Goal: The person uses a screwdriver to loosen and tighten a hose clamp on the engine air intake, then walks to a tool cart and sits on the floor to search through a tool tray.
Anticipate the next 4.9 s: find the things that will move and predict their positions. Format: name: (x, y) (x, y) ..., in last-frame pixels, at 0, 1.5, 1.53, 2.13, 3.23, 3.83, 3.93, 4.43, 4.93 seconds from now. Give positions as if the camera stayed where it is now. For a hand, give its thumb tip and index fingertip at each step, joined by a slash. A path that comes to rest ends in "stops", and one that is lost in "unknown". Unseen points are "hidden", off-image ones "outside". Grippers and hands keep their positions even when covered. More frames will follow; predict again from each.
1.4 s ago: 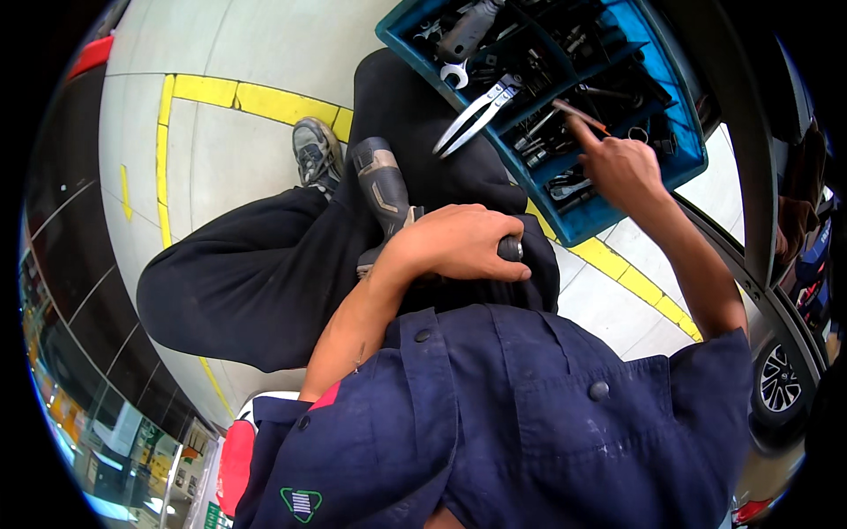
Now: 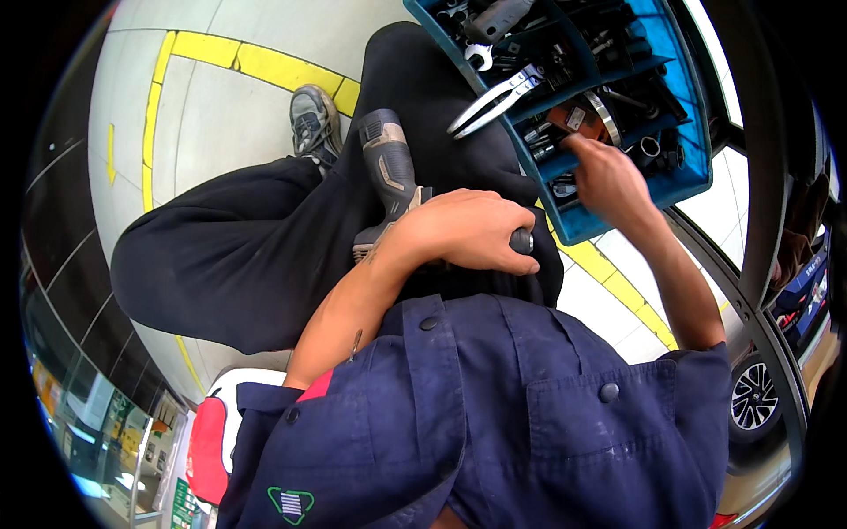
silver hose clamp pliers: (498, 99) (496, 109) (496, 110) (582, 186) (575, 167) (563, 194) (561, 199) (600, 114) (414, 50)
gray-handled metal tool: (503, 16) (503, 16) (503, 16) outside (558, 14) (575, 14) (568, 15) (551, 16) (551, 16)
silver combination wrench: (482, 54) (482, 54) (482, 54) (489, 32) (532, 18) (548, 22) (544, 20) outside hidden
round orange tool with steel rim: (589, 119) hidden hidden (606, 103) stops
left hand: (530, 268)/(502, 242) (515, 220)/(496, 214) (510, 203)/(491, 199) (478, 31)/(461, 8) (533, 62)/(526, 24) (547, 74)/(550, 27) (543, 70)/(544, 28) (467, 18)/(467, 2) outside
right hand: (583, 163)/(576, 140) (573, 103)/(547, 78) (569, 101)/(540, 75) (563, 158)/(568, 147) (553, 145)/(551, 126) (531, 131)/(527, 109) (533, 141)/(527, 123) (565, 120)/(577, 119) (448, 20)/(441, 3)

